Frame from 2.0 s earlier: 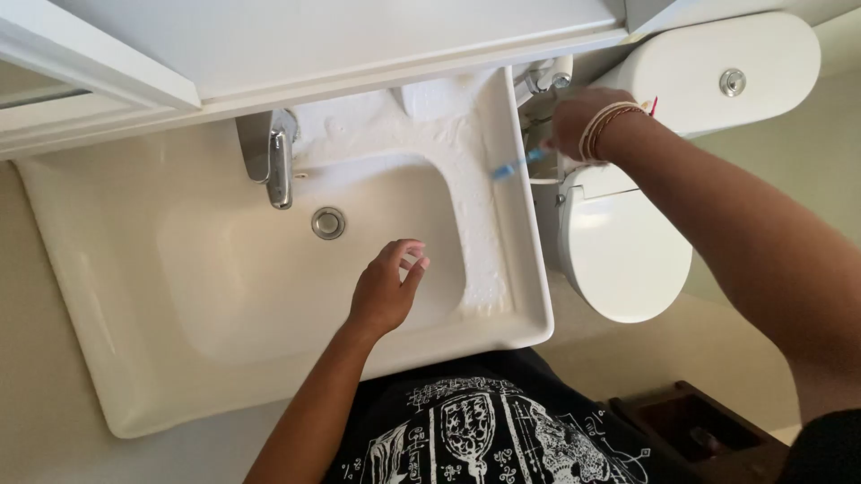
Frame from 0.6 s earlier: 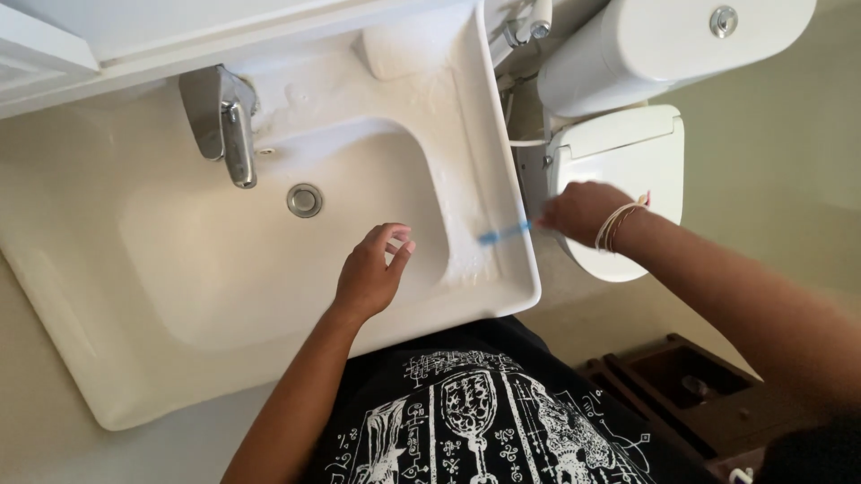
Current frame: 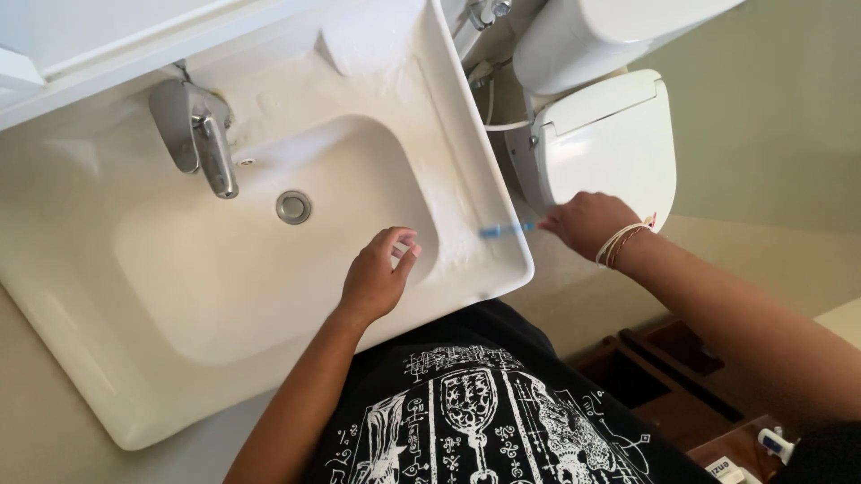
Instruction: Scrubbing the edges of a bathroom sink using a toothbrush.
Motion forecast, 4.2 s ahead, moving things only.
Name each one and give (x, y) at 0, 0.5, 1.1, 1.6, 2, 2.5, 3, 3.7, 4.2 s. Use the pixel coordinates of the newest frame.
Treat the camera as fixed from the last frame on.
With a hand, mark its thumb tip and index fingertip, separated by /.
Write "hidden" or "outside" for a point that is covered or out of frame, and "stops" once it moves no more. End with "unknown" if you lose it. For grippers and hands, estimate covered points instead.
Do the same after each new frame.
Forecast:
blue toothbrush: (515, 229) (527, 227) (511, 194) (503, 186) (497, 135) (492, 118) (480, 91) (465, 54) (455, 42)
left hand: (417, 250)/(411, 236) (421, 250)/(415, 235) (421, 239)/(416, 224) (422, 232)/(415, 219) (421, 226)/(414, 212) (416, 225)/(409, 211) (414, 223)/(408, 209) (409, 225)/(402, 211) (403, 229)/(396, 214)
right hand: (538, 230)/(564, 236) (547, 230)/(575, 232) (534, 200)/(556, 208) (524, 189)/(550, 196) (520, 144)/(543, 154) (516, 123)/(539, 135) (502, 109)/(528, 121) (482, 71)/(506, 86) (476, 60)/(496, 75)

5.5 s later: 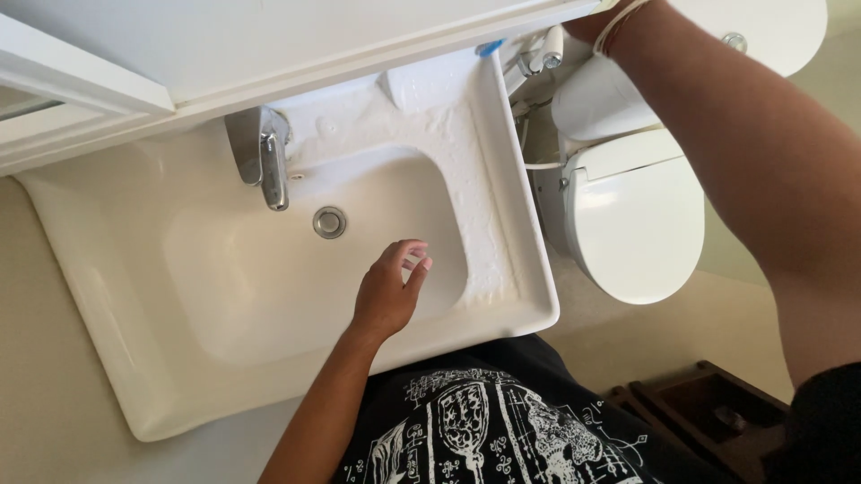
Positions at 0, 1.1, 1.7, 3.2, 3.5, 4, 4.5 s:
blue toothbrush: (496, 44) (467, 179) (504, 154) (524, 246) (536, 262) (549, 280) (550, 296)
left hand: (429, 263)/(423, 247) (458, 270)/(452, 255) (431, 270)/(429, 253) (451, 283)/(451, 265) (456, 286)/(456, 269) (464, 295)/(464, 277) (468, 298)/(467, 281)
right hand: (532, 14)/(538, 7) (495, 196)/(496, 205) (509, 188)/(511, 197) (544, 271)/(547, 280) (551, 291)/(553, 299) (564, 310)/(565, 323) (574, 330)/(577, 339)

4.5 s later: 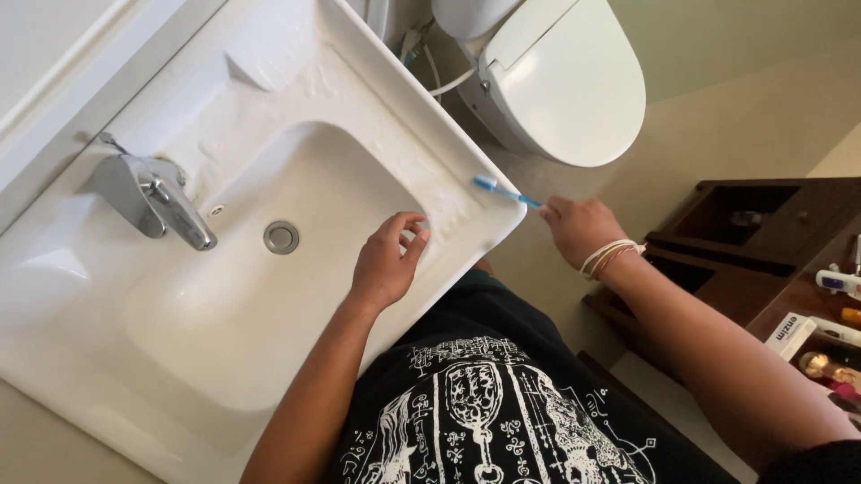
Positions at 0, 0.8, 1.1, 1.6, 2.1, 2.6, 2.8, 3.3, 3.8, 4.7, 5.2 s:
blue toothbrush: (510, 195) (519, 213) (522, 213) (517, 207) (511, 189) (527, 198) (527, 203) (499, 180) (472, 140) (346, 30) (326, 114)
left hand: (429, 235)/(422, 221) (434, 235)/(427, 221) (431, 233)/(425, 218) (430, 229)/(424, 215) (427, 229)/(420, 215) (424, 228)/(418, 214) (421, 227)/(414, 213) (424, 222)/(416, 208) (407, 224)/(398, 211) (389, 240)/(377, 229) (370, 262)/(360, 253)
right hand: (545, 213)/(554, 221) (555, 213)/(571, 224) (555, 213)/(572, 223) (553, 206)/(572, 214) (550, 196)/(569, 208) (554, 196)/(575, 203) (552, 192)/(574, 198) (538, 176)/(560, 184) (507, 137)/(533, 147) (392, 20)/(420, 30) (357, 132)/(366, 156)

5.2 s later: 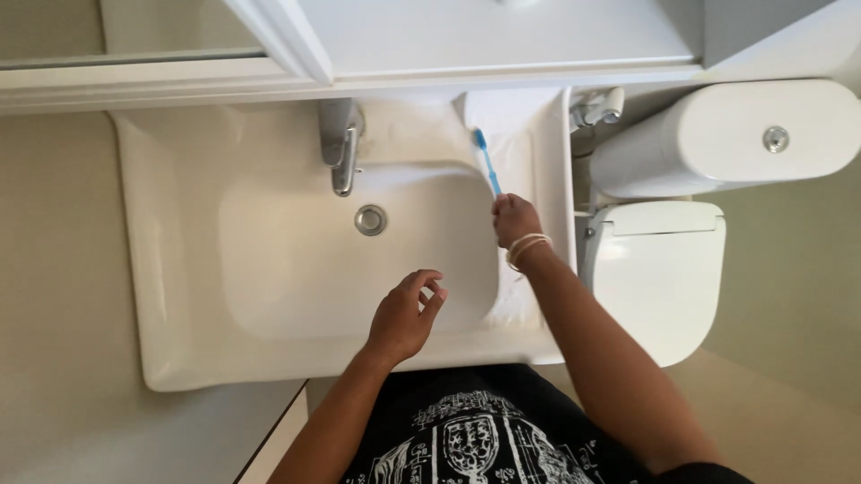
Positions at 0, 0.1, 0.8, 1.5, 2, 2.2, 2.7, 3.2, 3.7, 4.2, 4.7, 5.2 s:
blue toothbrush: (488, 165) (454, 163) (479, 175) (501, 214) (481, 291) (485, 314) (468, 320) (460, 324) (458, 325) (449, 329) (444, 325) (446, 313)
left hand: (445, 293)/(439, 279) (438, 298)/(433, 284) (390, 290)/(388, 277) (484, 238)/(483, 247) (455, 292)/(450, 298) (462, 299)/(450, 305) (447, 306)/(431, 310) (438, 313)/(427, 314) (441, 312)/(425, 314) (427, 322)/(413, 324) (425, 315)/(408, 314) (425, 314)/(409, 316)
right hand: (498, 193)/(489, 213) (466, 188)/(457, 210) (486, 207)/(477, 226) (497, 282)/(487, 282) (589, 305)/(557, 307) (591, 292)/(556, 301) (584, 309)/(549, 318) (525, 311)/(509, 323) (526, 317)/(508, 329) (539, 323)/(519, 331) (571, 341)/(535, 342) (551, 331)/(517, 334)

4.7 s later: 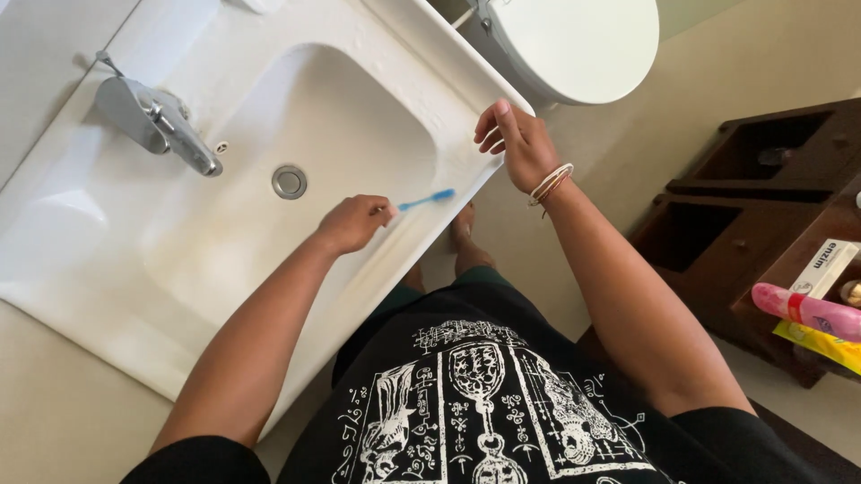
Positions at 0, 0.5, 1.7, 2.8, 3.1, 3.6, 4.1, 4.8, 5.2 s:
blue toothbrush: (416, 203) (407, 192) (444, 186) (415, 210) (396, 208) (387, 222) (386, 242) (382, 235) (342, 230)
left hand: (392, 209)/(382, 223) (391, 208)/(382, 223) (417, 192)/(401, 211) (389, 216)/(371, 231) (381, 222)/(366, 240) (372, 235)/(358, 253) (364, 250)/(356, 262) (365, 239)/(350, 252) (333, 252)/(326, 272)
right hand: (501, 100)/(482, 136) (478, 108)/(463, 145) (535, 96)/(499, 135) (517, 92)/(484, 134) (503, 93)/(474, 135) (477, 93)/(454, 136) (466, 96)/(447, 138) (470, 90)/(451, 134) (436, 103)/(429, 148)

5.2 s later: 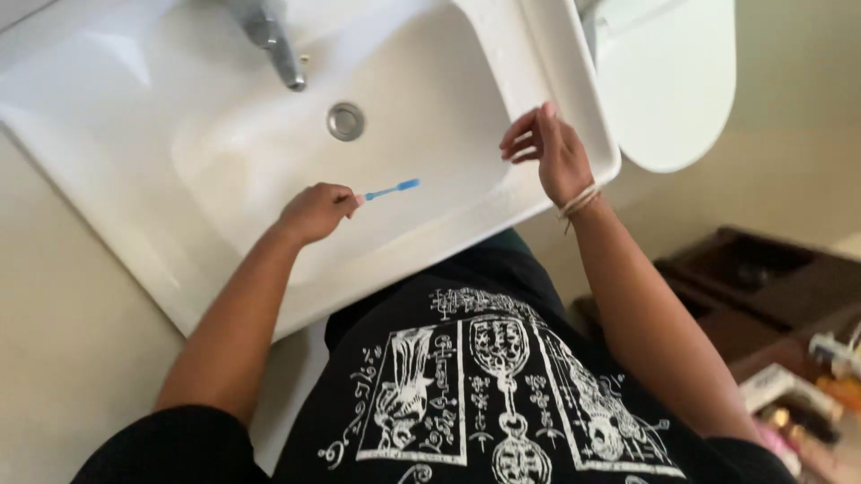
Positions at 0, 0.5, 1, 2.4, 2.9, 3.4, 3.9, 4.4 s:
blue toothbrush: (382, 192) (396, 153) (513, 131) (455, 157) (471, 165) (399, 196) (412, 194) (374, 217)
left hand: (367, 211)/(350, 227) (417, 180)/(428, 182) (426, 270)/(428, 259) (421, 278)/(420, 270) (425, 272)/(422, 265) (418, 279)/(416, 272) (414, 282)/(413, 275) (398, 282)/(396, 274)
right hand: (550, 113)/(514, 150) (409, 173)/(422, 183) (499, 118)/(503, 113) (442, 142)/(448, 140) (453, 149)/(456, 148) (407, 176)/(418, 170) (413, 178)/(428, 168) (388, 199)/(406, 182)

